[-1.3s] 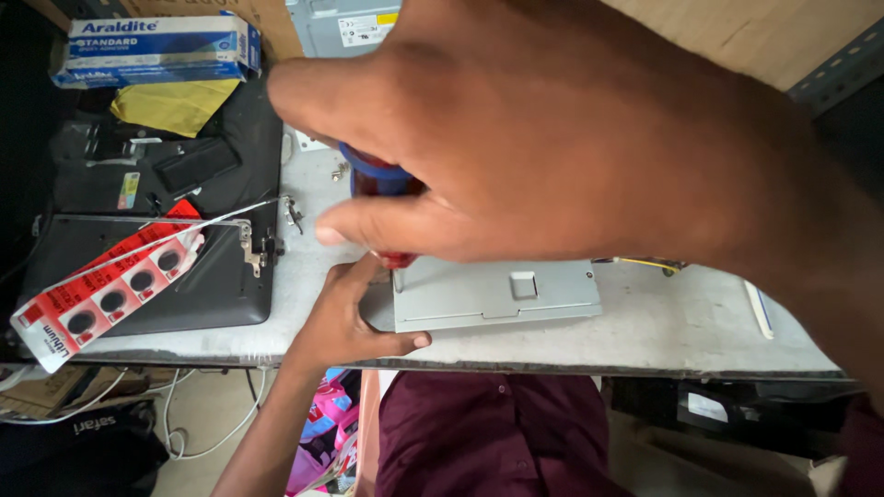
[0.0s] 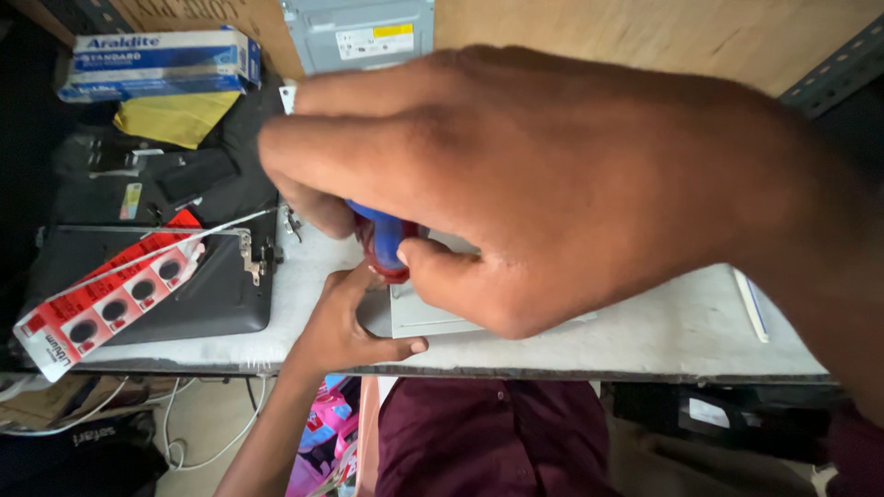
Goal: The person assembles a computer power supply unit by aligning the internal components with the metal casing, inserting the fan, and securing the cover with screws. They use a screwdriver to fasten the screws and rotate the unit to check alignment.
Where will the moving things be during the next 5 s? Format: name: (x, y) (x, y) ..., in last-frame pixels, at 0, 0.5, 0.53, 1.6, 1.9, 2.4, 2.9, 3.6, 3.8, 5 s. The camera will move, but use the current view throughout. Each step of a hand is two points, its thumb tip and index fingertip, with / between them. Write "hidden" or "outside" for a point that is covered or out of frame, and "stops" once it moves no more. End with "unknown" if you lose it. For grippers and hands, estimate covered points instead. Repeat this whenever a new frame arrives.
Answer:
grey metal power supply unit: (449, 315) (490, 281) (491, 279) (476, 297) (483, 292) (484, 290) (477, 266) (467, 225) (468, 225) (461, 245)
screwdriver with blue and red handle: (388, 248) (377, 236) (380, 232) (752, 61) (717, 193) (683, 231) stops
left hand: (421, 347)/(409, 264) (420, 335)/(409, 251) (419, 335)/(408, 251) (412, 344)/(403, 263) (415, 342)/(410, 263) (415, 341)/(408, 261) (397, 273)/(369, 226) (358, 269)/(384, 210) (360, 274)/(384, 209) (357, 232)/(366, 269)
right hand: (414, 259)/(368, 218) (326, 216)/(358, 150) (325, 211)/(362, 142) (760, 153)/(859, 113) (728, 212)/(770, 204) (716, 280)/(750, 260) (561, 328)/(571, 244) (544, 291)/(551, 234) (542, 293)/(551, 230) (565, 319)/(572, 241)

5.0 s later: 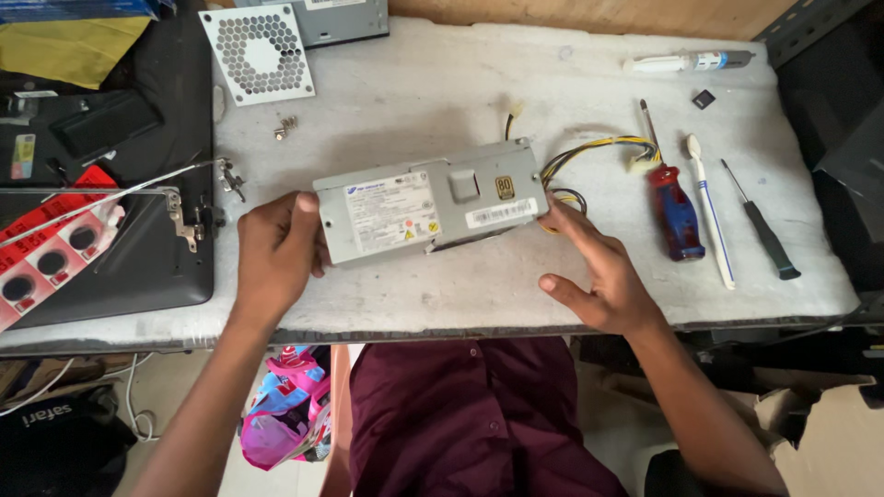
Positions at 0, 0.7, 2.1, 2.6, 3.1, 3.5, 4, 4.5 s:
screwdriver with blue and red handle: (667, 186) (667, 186) (667, 186) (687, 191) (736, 164) (672, 179) (597, 255) (591, 259)
left hand: (313, 192)/(327, 233) (310, 193)/(308, 226) (276, 126)/(267, 125) (275, 126)/(267, 126) (271, 120)/(256, 105) (266, 101)/(253, 100) (403, 228)/(397, 211) (412, 236)/(403, 216)
right hand: (541, 280)/(549, 199) (541, 263)/(542, 222) (561, 252)/(560, 240) (690, 221)/(724, 218) (714, 205)/(743, 206) (683, 209)/(699, 189) (642, 277)/(670, 249) (638, 274)/(678, 249)

